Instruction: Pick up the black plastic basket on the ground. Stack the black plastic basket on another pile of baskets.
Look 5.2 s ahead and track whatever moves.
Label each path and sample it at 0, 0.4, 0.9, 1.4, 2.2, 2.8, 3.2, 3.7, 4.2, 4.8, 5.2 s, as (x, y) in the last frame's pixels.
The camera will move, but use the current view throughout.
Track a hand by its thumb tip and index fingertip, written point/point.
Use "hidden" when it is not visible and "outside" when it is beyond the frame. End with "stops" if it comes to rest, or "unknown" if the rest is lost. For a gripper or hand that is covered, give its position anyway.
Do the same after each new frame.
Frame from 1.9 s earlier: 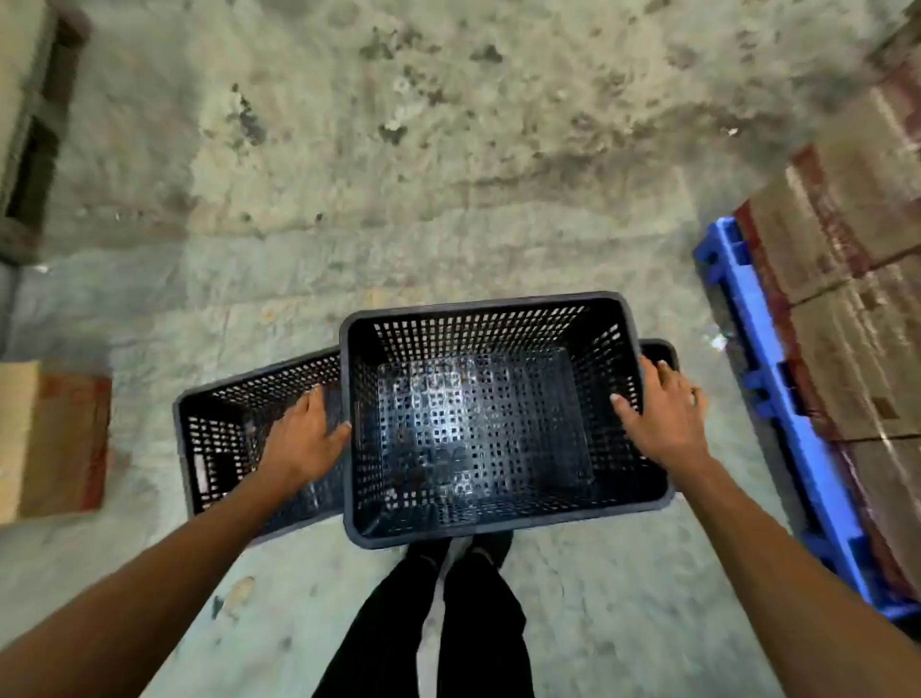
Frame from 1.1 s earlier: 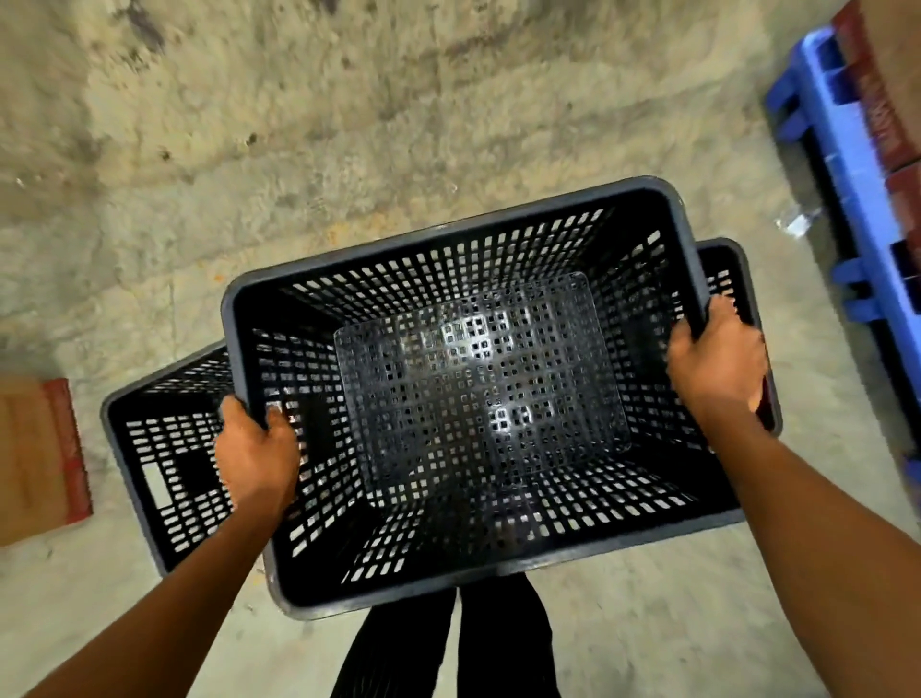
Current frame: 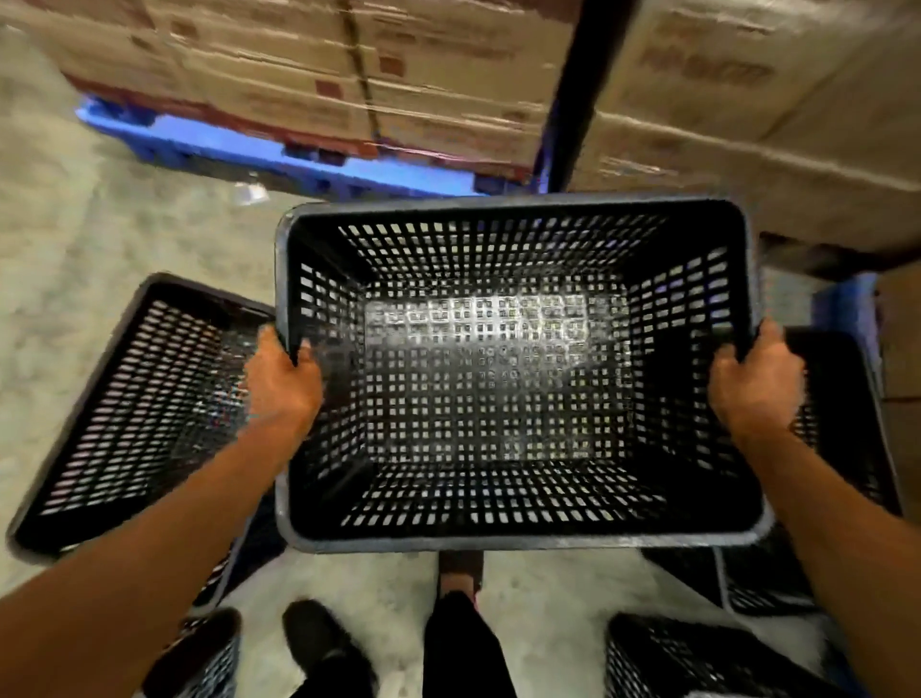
black perforated plastic basket: (511, 377) (516, 410) (503, 419) (500, 420) (507, 376) stops
black perforated plastic basket: (199, 662) (199, 662) (199, 662) (199, 662) (199, 662) (199, 662) (246, 621) (74, 642) (121, 391) (543, 363) (517, 399)
left hand: (301, 338)/(283, 339) (380, 350)/(369, 353) (390, 363)/(380, 364) (400, 372)/(383, 363) outside outside outside outside unknown
right hand: (730, 348)/(756, 343) (691, 405)/(709, 408) (642, 412)/(656, 418) (625, 428)/(661, 403) (67, 646)/(51, 584) outside/(25, 658) (72, 679)/(75, 653) outside outside outside (900, 439)/(886, 452)

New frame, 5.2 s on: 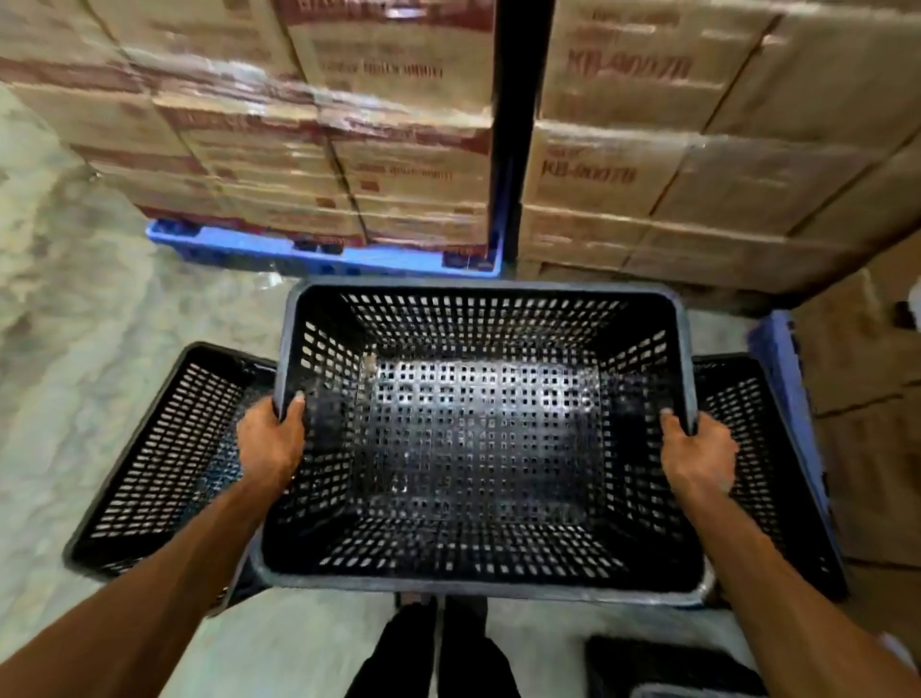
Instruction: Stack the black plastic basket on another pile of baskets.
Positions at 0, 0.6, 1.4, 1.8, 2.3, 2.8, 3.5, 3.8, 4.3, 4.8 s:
black perforated plastic basket: (484, 435) (487, 424) (484, 429) (489, 431) (480, 397) (475, 403) (473, 414) (471, 419) (472, 418) (470, 429)
left hand: (297, 395)/(285, 418) (340, 368)/(324, 387) (337, 368)/(332, 384) (338, 369)/(332, 384) (344, 449)/(305, 410) (351, 479)/(328, 448) (348, 491)/(337, 499) (347, 468)/(313, 421) (352, 452)/(314, 406) (358, 369)/(342, 320)
right hand: (669, 409)/(676, 423) (618, 394)/(630, 407) (612, 405)/(630, 422) (612, 411)/(631, 429) (602, 478)/(645, 441) (611, 535)/(643, 475) (616, 534)/(640, 466) (607, 490)/(644, 447) (581, 464)/(640, 433) (593, 405)/(634, 365)

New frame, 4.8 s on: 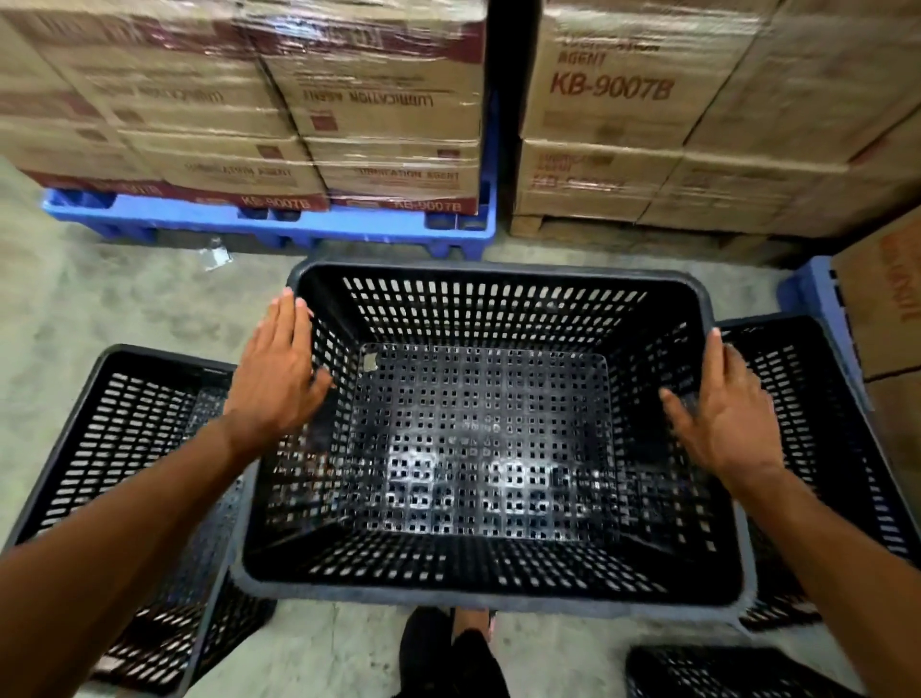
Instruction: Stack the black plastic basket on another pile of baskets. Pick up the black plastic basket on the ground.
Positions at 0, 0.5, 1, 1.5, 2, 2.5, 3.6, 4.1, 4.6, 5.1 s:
black perforated plastic basket: (492, 435) (485, 426) (456, 634) stops
black perforated plastic basket: (719, 676) (719, 676) (719, 676) (719, 676) (719, 676) outside outside outside (559, 355) (531, 355)
left hand: (327, 367)/(295, 297) (357, 320)/(310, 255) (359, 305)/(316, 254) (840, 620)/(802, 513) outside outside/(838, 686) outside unknown
right hand: (663, 391)/(720, 332) (647, 329)/(687, 268) (653, 323)/(697, 263) outside outside outside unknown

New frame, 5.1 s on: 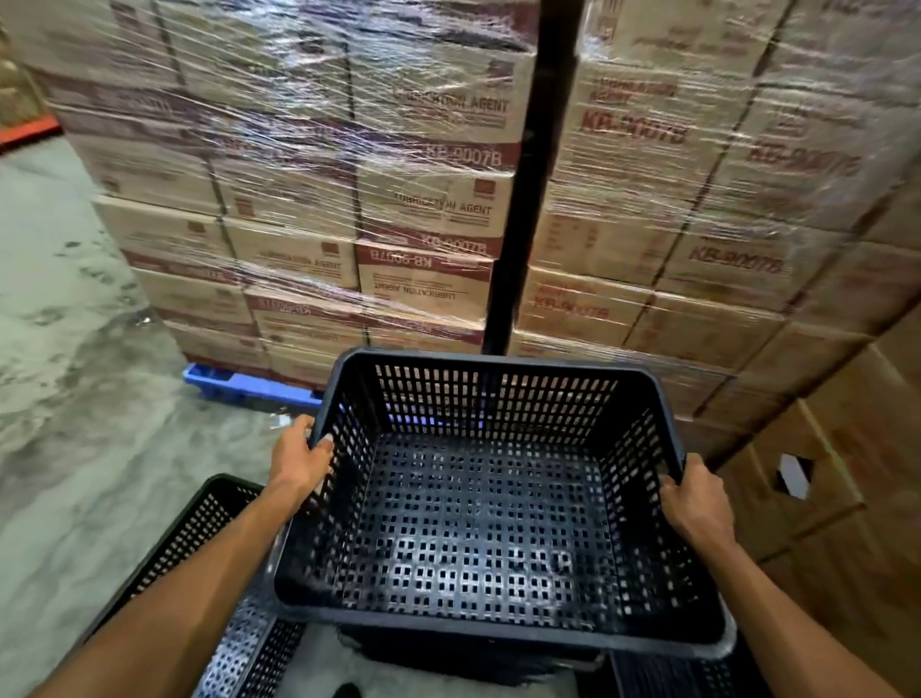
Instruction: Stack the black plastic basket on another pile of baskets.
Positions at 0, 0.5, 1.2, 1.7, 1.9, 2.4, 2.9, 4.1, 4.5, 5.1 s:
black perforated plastic basket: (492, 507) (452, 513) (473, 504) (478, 503) (484, 501) (486, 506) (483, 512) (478, 513) (484, 505) (478, 495)
left hand: (327, 437)/(323, 436) (303, 436)/(303, 434) (339, 426)/(342, 420) (342, 431)/(336, 412) (341, 480)/(313, 432) (349, 527)/(310, 475) (349, 542)/(311, 477) (337, 514)/(306, 453) (370, 434)/(341, 381) (383, 401)/(361, 350)
right hand: (665, 479)/(681, 470) (612, 497)/(619, 497) (640, 491)/(653, 487) (637, 486)/(650, 488) (636, 488)/(647, 490) (653, 574)/(675, 512) (657, 582)/(682, 527) (618, 558)/(670, 507) (619, 473)/(660, 428) (604, 437)/(638, 393)

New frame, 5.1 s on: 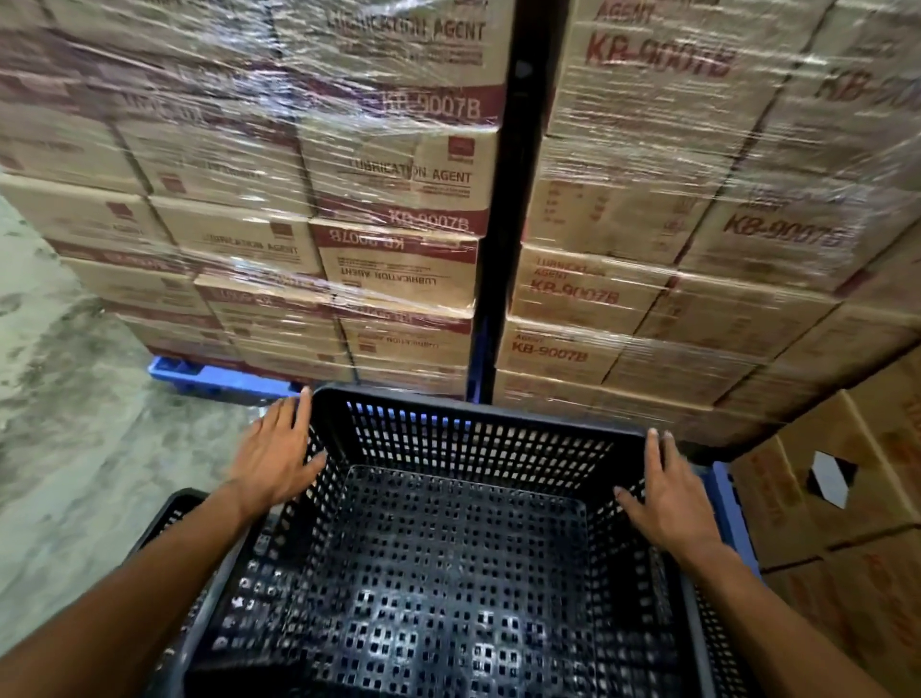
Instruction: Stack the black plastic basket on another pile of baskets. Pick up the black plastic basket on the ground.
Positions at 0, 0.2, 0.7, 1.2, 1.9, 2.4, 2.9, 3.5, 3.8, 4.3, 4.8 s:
black perforated plastic basket: (166, 540) (166, 540) (166, 540) (166, 540) (166, 540) (152, 635) outside outside outside (480, 424) (494, 495)
left hand: (332, 445)/(301, 381) (340, 452)/(309, 382) (277, 474)/(257, 439) outside outside outside outside unknown
right hand: (613, 481)/(656, 424) (597, 482)/(650, 425) (503, 422)/(529, 371) outside/(28, 542) (170, 555)/(181, 521) (244, 519)/(258, 511) (55, 560)/(83, 558) unknown

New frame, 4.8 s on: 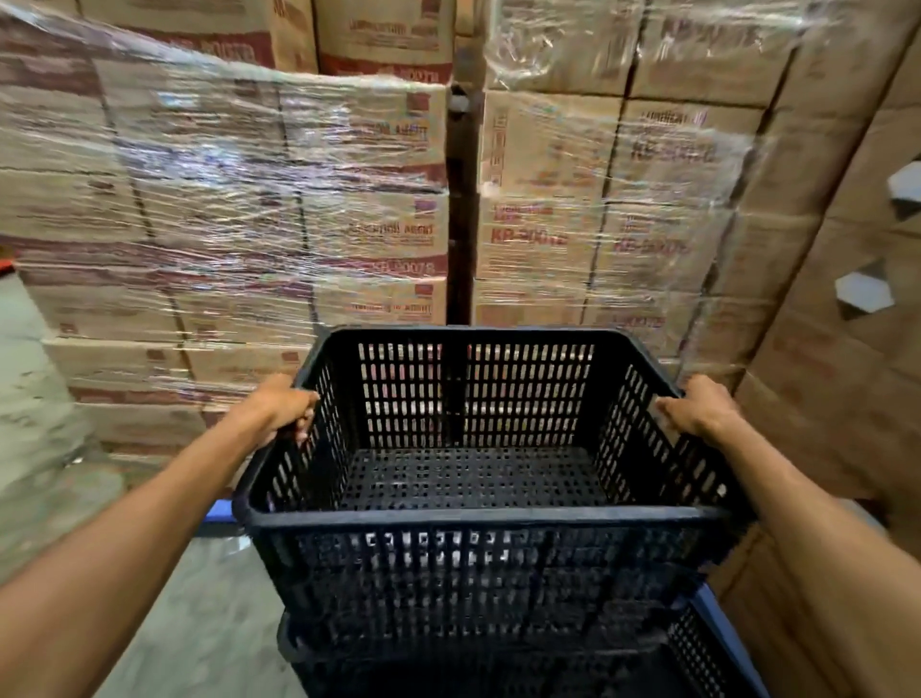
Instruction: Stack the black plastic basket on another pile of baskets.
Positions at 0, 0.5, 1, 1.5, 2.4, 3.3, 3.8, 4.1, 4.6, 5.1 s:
black perforated plastic basket: (482, 468) (466, 475) (475, 476) (472, 485) (470, 483) (459, 453) (456, 453) (450, 456) (454, 457) (520, 459)
left hand: (309, 399)/(311, 406) (291, 403)/(297, 405) (292, 444)/(275, 410) (354, 454)/(318, 444) (292, 415)/(268, 397) (315, 375)/(303, 326) (314, 365)/(323, 318) (314, 360)/(324, 313) (316, 361)/(318, 320) (721, 356)/(705, 330)
right hand: (655, 398)/(677, 412) (635, 405)/(654, 416) (639, 421)/(665, 400) (624, 445)/(647, 429) (633, 442)/(659, 388) (592, 372)/(612, 335) (613, 377)/(613, 329) (618, 384)/(617, 336) (605, 382)/(611, 339) (744, 427)/(746, 431)

